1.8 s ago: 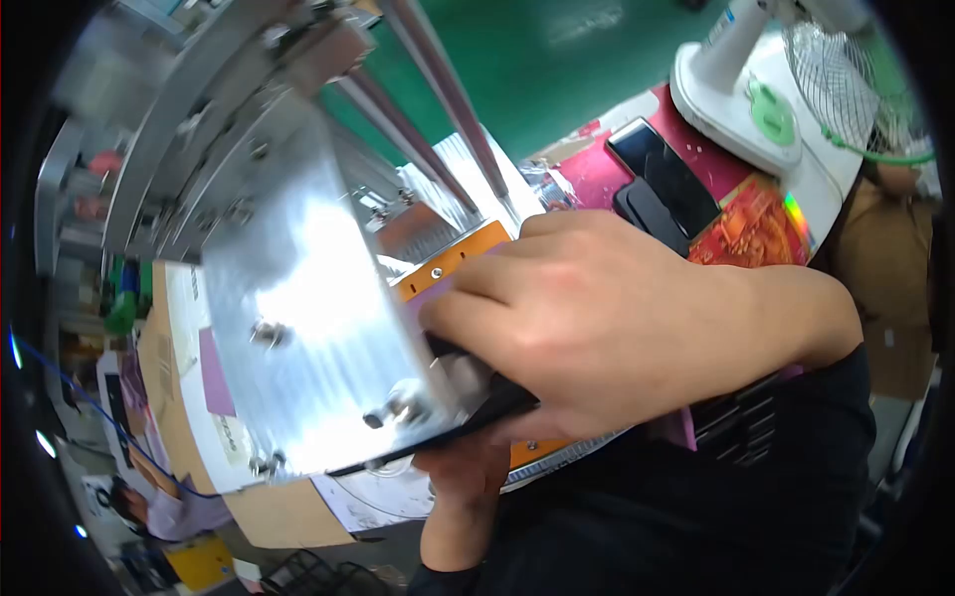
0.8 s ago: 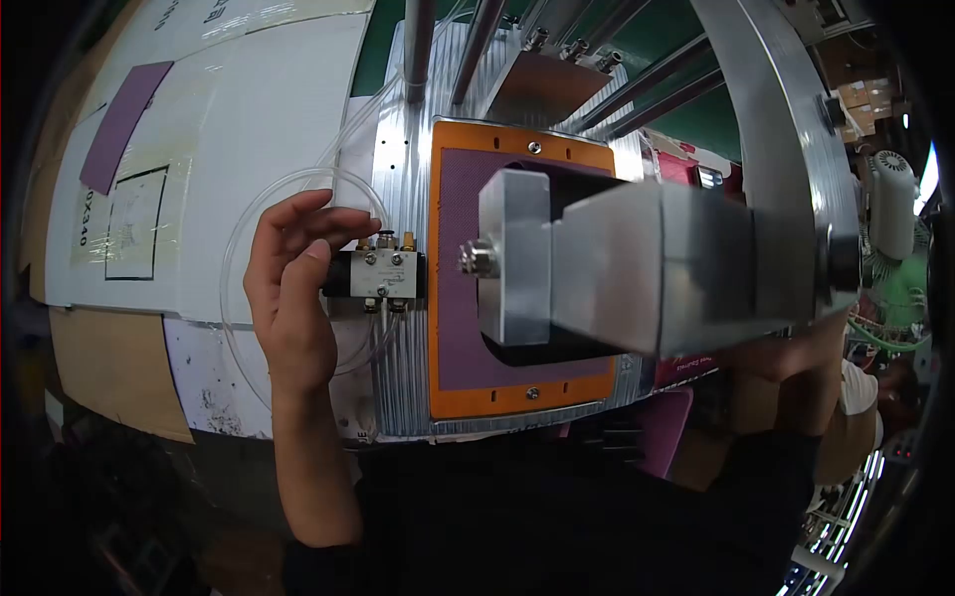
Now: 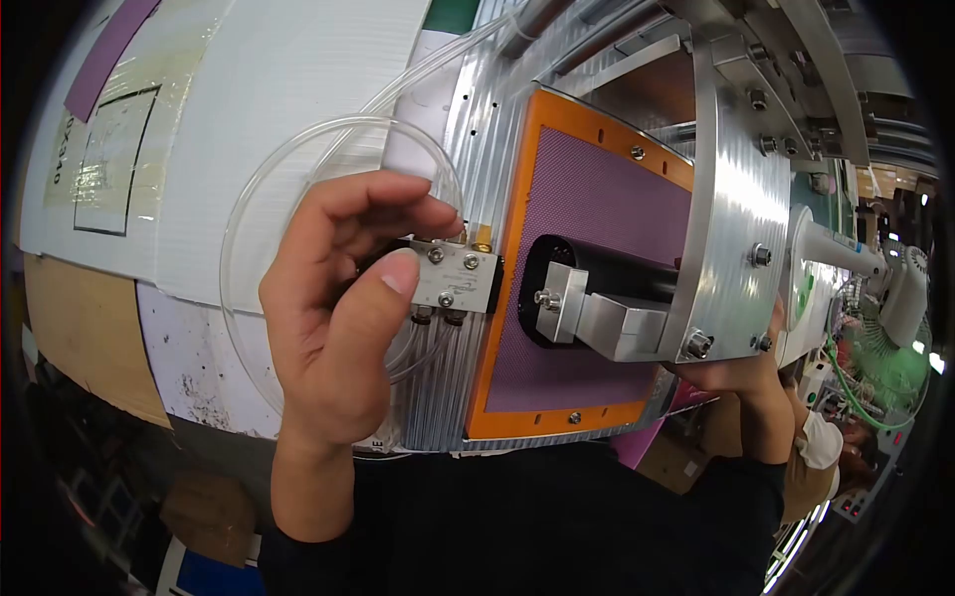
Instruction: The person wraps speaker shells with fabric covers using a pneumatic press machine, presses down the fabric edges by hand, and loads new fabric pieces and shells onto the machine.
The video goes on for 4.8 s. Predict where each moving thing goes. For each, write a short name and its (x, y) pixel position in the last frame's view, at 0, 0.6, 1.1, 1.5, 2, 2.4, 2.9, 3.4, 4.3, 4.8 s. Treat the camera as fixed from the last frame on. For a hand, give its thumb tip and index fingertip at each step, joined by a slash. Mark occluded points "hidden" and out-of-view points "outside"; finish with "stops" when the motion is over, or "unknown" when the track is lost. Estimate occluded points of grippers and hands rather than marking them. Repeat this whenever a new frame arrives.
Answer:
black speaker shell: (612, 283) (608, 279) (608, 290) (614, 289) (601, 305) (620, 246) (620, 197) (623, 169) (596, 292) (549, 332)
purple fabric cover: (582, 268) (582, 268) (582, 268) (582, 268) (582, 268) (599, 307) (636, 274) (652, 239) (586, 334) (610, 338)
left hand: (400, 267)/(410, 177) (402, 266)/(449, 245) (404, 266)/(446, 228) (454, 451)/(445, 438) (497, 409)/(472, 416) (540, 404)/(511, 353) (593, 373)/(567, 324) (610, 342)/(592, 300) (491, 469)/(447, 398) (495, 482)/(472, 433)
right hand: (669, 345)/(684, 290) (655, 342)/(685, 265) (665, 321)/(687, 265) (651, 357)/(695, 258) (610, 385)/(651, 322) (653, 315)/(659, 192) (684, 241)/(648, 161) (692, 195)/(654, 145) (628, 334)/(662, 242) (657, 375)/(649, 330)

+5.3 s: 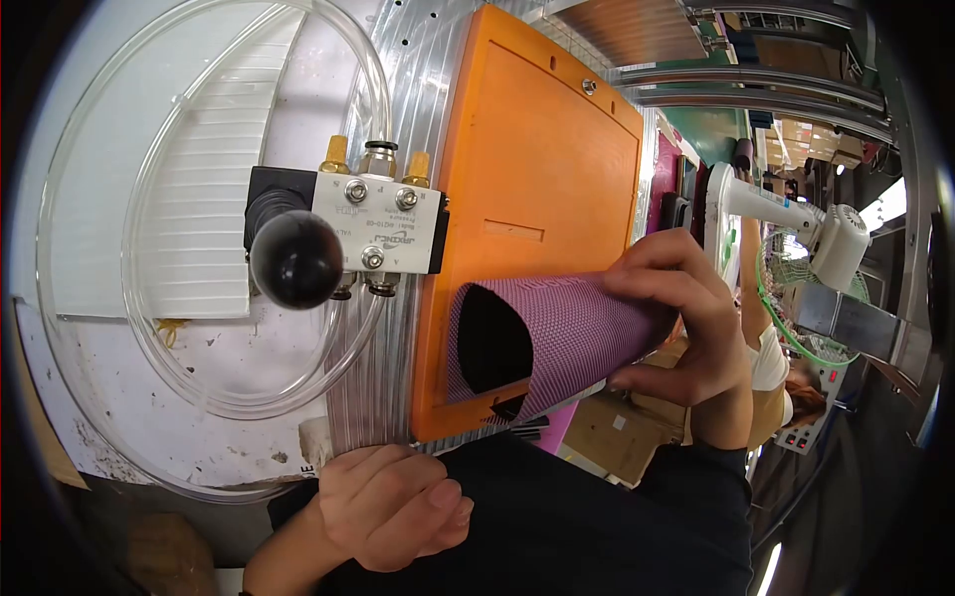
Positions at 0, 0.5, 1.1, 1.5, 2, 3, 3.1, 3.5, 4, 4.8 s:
black speaker shell: (494, 340) (490, 368) (486, 380) (680, 474) (656, 555) (626, 533) (610, 555) (686, 484) (679, 519) hidden
purple fabric cover: (567, 335) (562, 362) (551, 382) (645, 503) (612, 563) (611, 521) (603, 533) (637, 514) (660, 517) (661, 542)
left hand: (466, 497)/(457, 472) (468, 505)/(467, 488) (471, 509)/(455, 499) (628, 568)/(621, 513) outside/(621, 562) (613, 568)/(601, 474) (587, 561)/(619, 487) (578, 569)/(618, 567) (630, 537)/(733, 513) (636, 527)/(669, 594)
right hand: (612, 387)/(612, 288) (596, 408)/(617, 353) (564, 441)/(600, 382) (599, 542)/(761, 502) outside/(720, 542) (599, 568)/(724, 490) (600, 564)/(720, 501) (691, 557)/(712, 451) (690, 524)/(742, 472) (696, 546)/(711, 502)

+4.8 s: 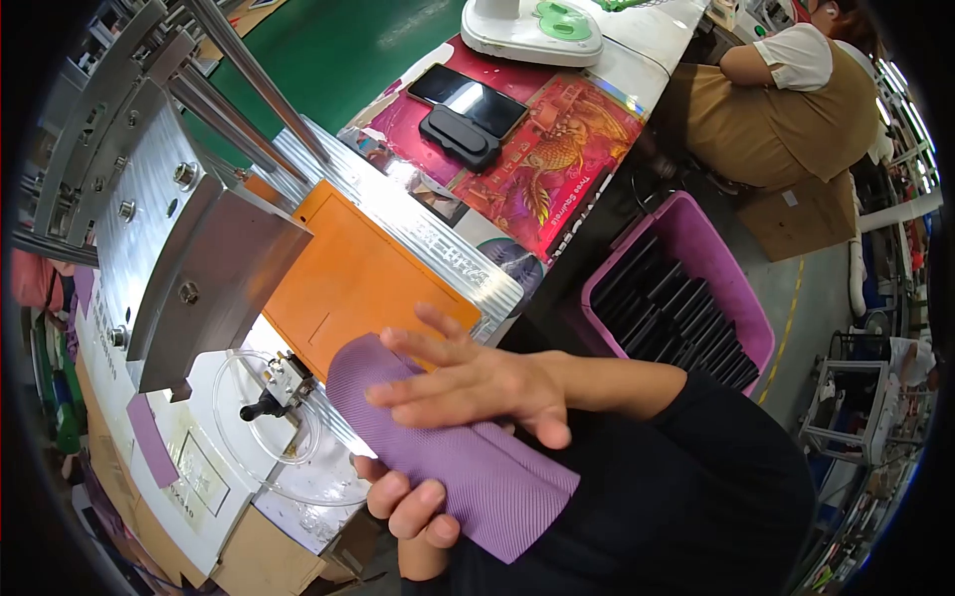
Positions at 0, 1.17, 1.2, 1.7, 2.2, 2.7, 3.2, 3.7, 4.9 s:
purple fabric cover: (455, 451) (355, 442) (352, 439) (362, 418) (359, 422) (370, 419) (385, 423) (389, 430) (398, 426)
left hand: (482, 436)/(438, 514) (336, 504)/(280, 403) (324, 499)/(279, 396) (294, 436)/(323, 365) (288, 440)/(334, 374) (305, 441)/(350, 371) (314, 452)/(352, 377) (321, 454)/(365, 369) (317, 434)/(367, 352)
right hand: (579, 443)/(389, 407) (460, 377)/(437, 352) (461, 387)/(438, 363) (416, 451)/(348, 384) (467, 484)/(393, 417) (488, 508)/(388, 461) (428, 431)/(362, 347) (495, 514)/(389, 484) (414, 431)/(352, 315)

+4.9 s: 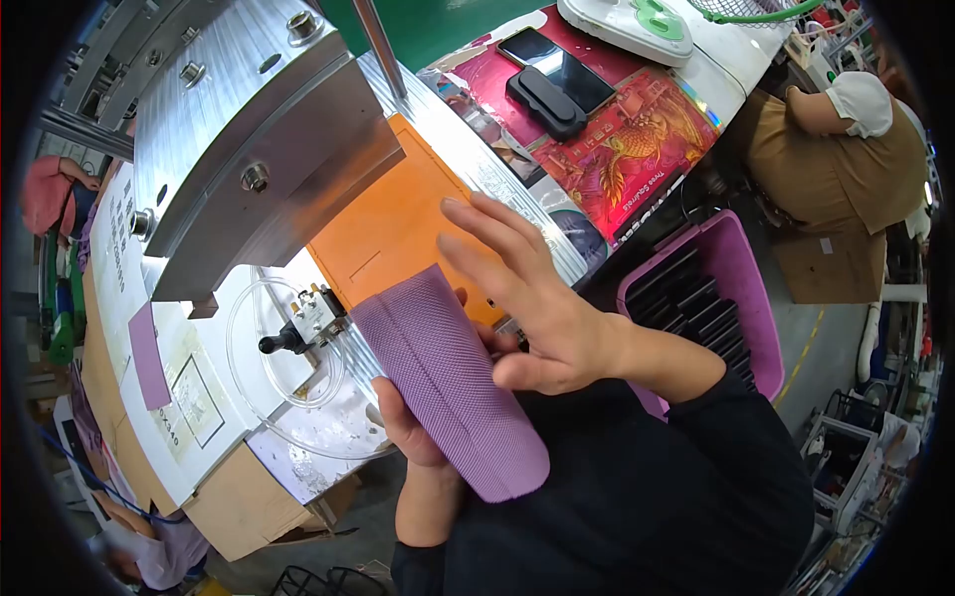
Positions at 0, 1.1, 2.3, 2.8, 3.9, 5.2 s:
purple fabric cover: (451, 384) (426, 366) (418, 363) (407, 360) outside hidden
purple fabric cover: (148, 358) (148, 358) (148, 358) (148, 358) (148, 358) (165, 338)
left hand: (353, 380)/(432, 297) (370, 403)/(398, 299) (384, 382)/(413, 321) (373, 392)/(388, 325) (504, 395)/(393, 314) (139, 283)/(133, 299)
right hand: (486, 391)/(437, 251) (535, 323)/(473, 272) (487, 423)/(458, 329) (467, 446)/(448, 330) (528, 11)/outside (750, 196)/(760, 160)

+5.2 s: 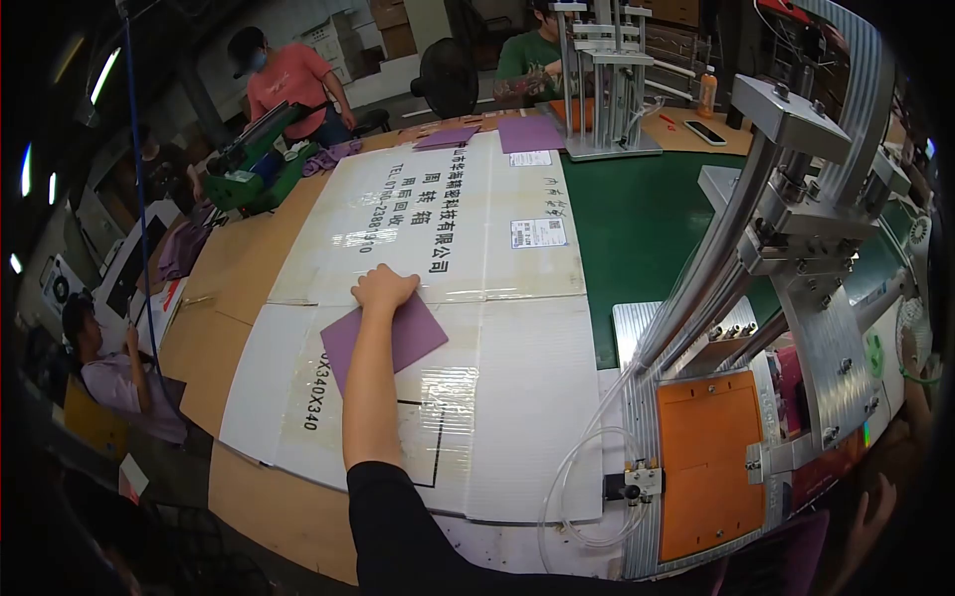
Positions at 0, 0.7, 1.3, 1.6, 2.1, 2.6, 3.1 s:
purple fabric cover: hidden hidden hidden hidden hidden (890, 399) (843, 284)
purple fabric cover: (384, 340) (379, 416) (380, 410) (383, 408) (384, 410) (388, 414) (383, 407)
left hand: (411, 277)/(382, 276) (379, 462)/(325, 419) (384, 470)/(324, 420) (384, 468)/(325, 419) (385, 469)/(326, 419) (379, 464)/(324, 418) (362, 460)/(317, 423)
right hand: (870, 498)/(883, 478) (418, 551)/(429, 541) (403, 368)/(422, 366) (418, 363)/(428, 356) (408, 358)/(422, 352) outside (830, 312)/(834, 297)

